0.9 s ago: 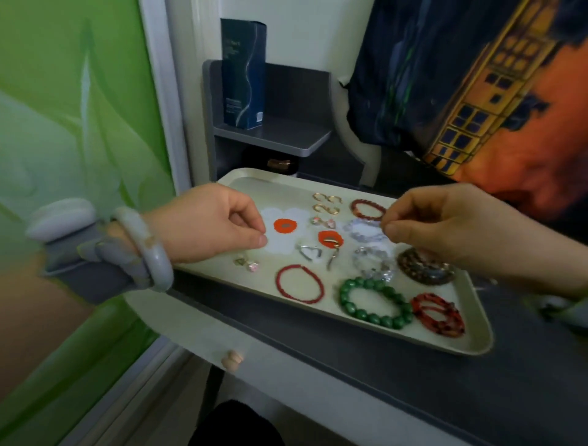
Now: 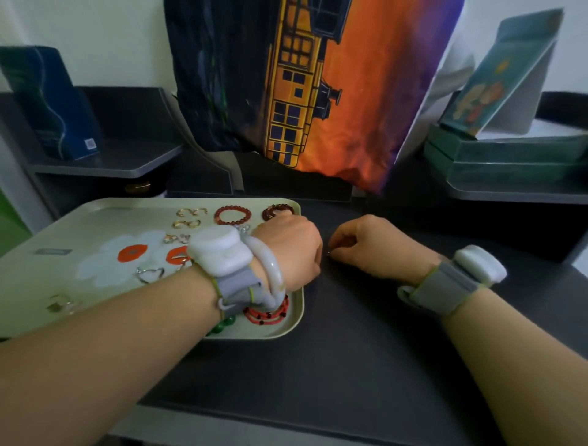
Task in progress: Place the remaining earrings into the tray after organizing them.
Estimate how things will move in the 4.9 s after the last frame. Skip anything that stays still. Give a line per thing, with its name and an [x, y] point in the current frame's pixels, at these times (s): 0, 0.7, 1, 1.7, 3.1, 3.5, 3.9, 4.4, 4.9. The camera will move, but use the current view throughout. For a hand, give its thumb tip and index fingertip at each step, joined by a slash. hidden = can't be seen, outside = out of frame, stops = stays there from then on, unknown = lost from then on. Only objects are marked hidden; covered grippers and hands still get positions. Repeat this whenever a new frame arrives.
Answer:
small silver earring: [327, 255] hidden hidden hidden [98, 278] [90, 281] [79, 285] stops
small silver earring: hidden hidden hidden [58, 288] [58, 288] [73, 284] [74, 279] stops
left hand: [328, 259]/[321, 259] [307, 224]/[311, 224] [222, 227]/[226, 219] [91, 246]/[90, 241] [92, 259]/[97, 258] [89, 277]/[89, 273] [73, 273]/[75, 266] [56, 304]/[59, 288] outside/[21, 289]
right hand: [329, 253]/[325, 250] [324, 221]/[323, 227] [320, 231]/[318, 224] [134, 237]/[119, 234] [99, 262]/[81, 257] [97, 266]/[81, 263] [97, 262]/[84, 255] [174, 342]/[167, 338] [190, 333]/[192, 337]

